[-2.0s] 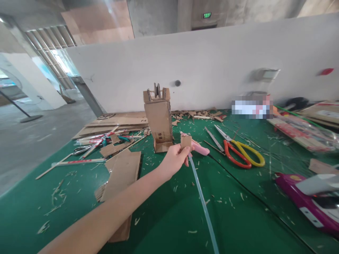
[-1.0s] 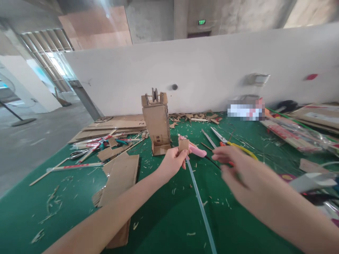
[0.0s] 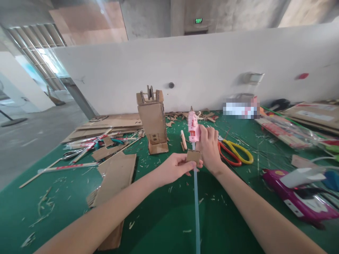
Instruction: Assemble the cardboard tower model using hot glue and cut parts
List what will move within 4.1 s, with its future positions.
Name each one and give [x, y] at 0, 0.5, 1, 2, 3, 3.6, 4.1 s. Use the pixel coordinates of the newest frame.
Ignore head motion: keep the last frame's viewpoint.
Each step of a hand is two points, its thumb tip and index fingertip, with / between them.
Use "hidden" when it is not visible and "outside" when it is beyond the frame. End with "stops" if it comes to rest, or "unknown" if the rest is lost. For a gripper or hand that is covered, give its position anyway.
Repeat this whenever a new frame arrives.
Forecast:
small cardboard piece: [193, 157] [190, 153] [161, 146] stops
pink hot glue gun: [193, 128] [194, 127] [202, 146] [189, 158] [188, 160] [189, 157] [191, 154]
left hand: [197, 162]/[203, 164] [197, 159]/[199, 162] [165, 145]/[167, 146] [166, 147]/[168, 143] [166, 147]/[169, 145] stops
right hand: [200, 138]/[197, 127] [199, 138]/[197, 127] [193, 149]/[194, 149] [183, 164]/[187, 168] [181, 165]/[192, 171] [182, 163]/[193, 170] [185, 159]/[188, 162]

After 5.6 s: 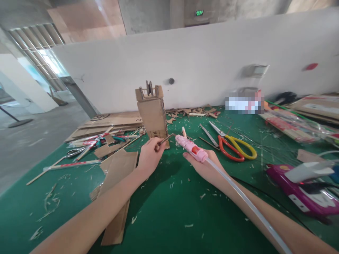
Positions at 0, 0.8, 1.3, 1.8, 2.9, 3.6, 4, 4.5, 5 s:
pink hot glue gun: [191, 148] [191, 147] [191, 149] [192, 147] [188, 153] [184, 157] [184, 158] [186, 154] [189, 150]
right hand: [186, 153]/[192, 161] [185, 153]/[193, 161] [184, 155]/[192, 162] [186, 153]/[190, 159] [182, 160]/[193, 165] [179, 163]/[192, 168] [179, 163]/[191, 169] [181, 161]/[194, 168] [184, 156]/[194, 165]

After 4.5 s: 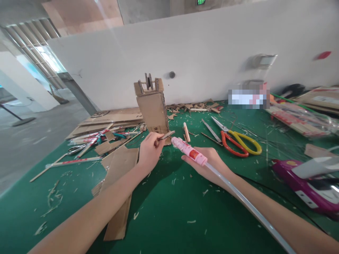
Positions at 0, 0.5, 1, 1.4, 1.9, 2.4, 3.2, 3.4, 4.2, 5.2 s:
right hand: [183, 157]/[197, 164] [186, 152]/[197, 161] [185, 151]/[198, 160] [186, 151]/[190, 155] [183, 154]/[195, 161] [182, 159]/[194, 164] [181, 161]/[194, 165] [181, 161]/[193, 165] [186, 151]/[200, 160] [184, 155]/[198, 163]

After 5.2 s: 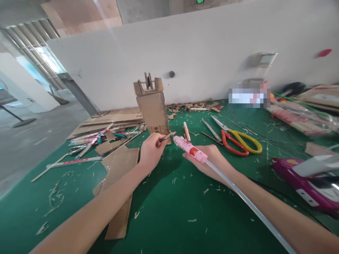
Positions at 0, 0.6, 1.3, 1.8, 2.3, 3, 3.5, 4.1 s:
pink hot glue gun: [190, 149] [187, 153] [193, 143] [193, 144] [193, 143] [192, 144] stops
left hand: [166, 140]/[166, 140] [164, 141]/[166, 141] [166, 139]/[161, 143] [166, 139]/[161, 145] stops
right hand: [184, 154]/[198, 162] [181, 160]/[194, 166] [188, 149]/[198, 157] [187, 151]/[198, 158] [188, 148]/[200, 157] [187, 151]/[198, 158] stops

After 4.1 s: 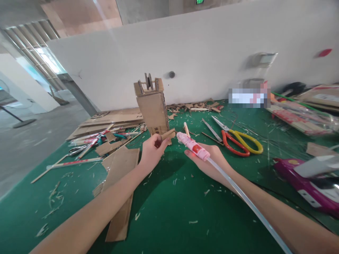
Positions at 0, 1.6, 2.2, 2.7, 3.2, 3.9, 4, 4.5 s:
small cardboard piece: [168, 135] [170, 137] [171, 138] [171, 138] [171, 138] [164, 131] [164, 130] [178, 129]
pink hot glue gun: [193, 146] hidden [189, 116] [192, 117] stops
short wooden stick: [186, 130] [186, 130] [186, 130] [185, 131] [181, 133] [177, 128] stops
left hand: [168, 139]/[161, 147] [168, 141]/[166, 144] [169, 142]/[166, 144] [170, 142]/[167, 145] [169, 141]/[166, 144] [166, 136]/[163, 138] [166, 136]/[164, 137] [161, 131]/[154, 122]

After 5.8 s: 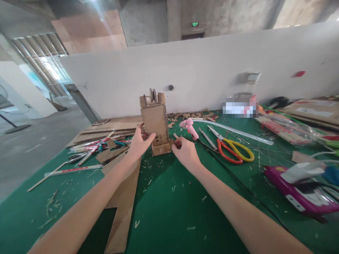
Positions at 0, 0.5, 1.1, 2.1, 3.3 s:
left hand: [155, 134]/[145, 123] [155, 134]/[145, 121] [157, 132]/[151, 124] [159, 139]/[151, 126] [159, 139]/[153, 128]

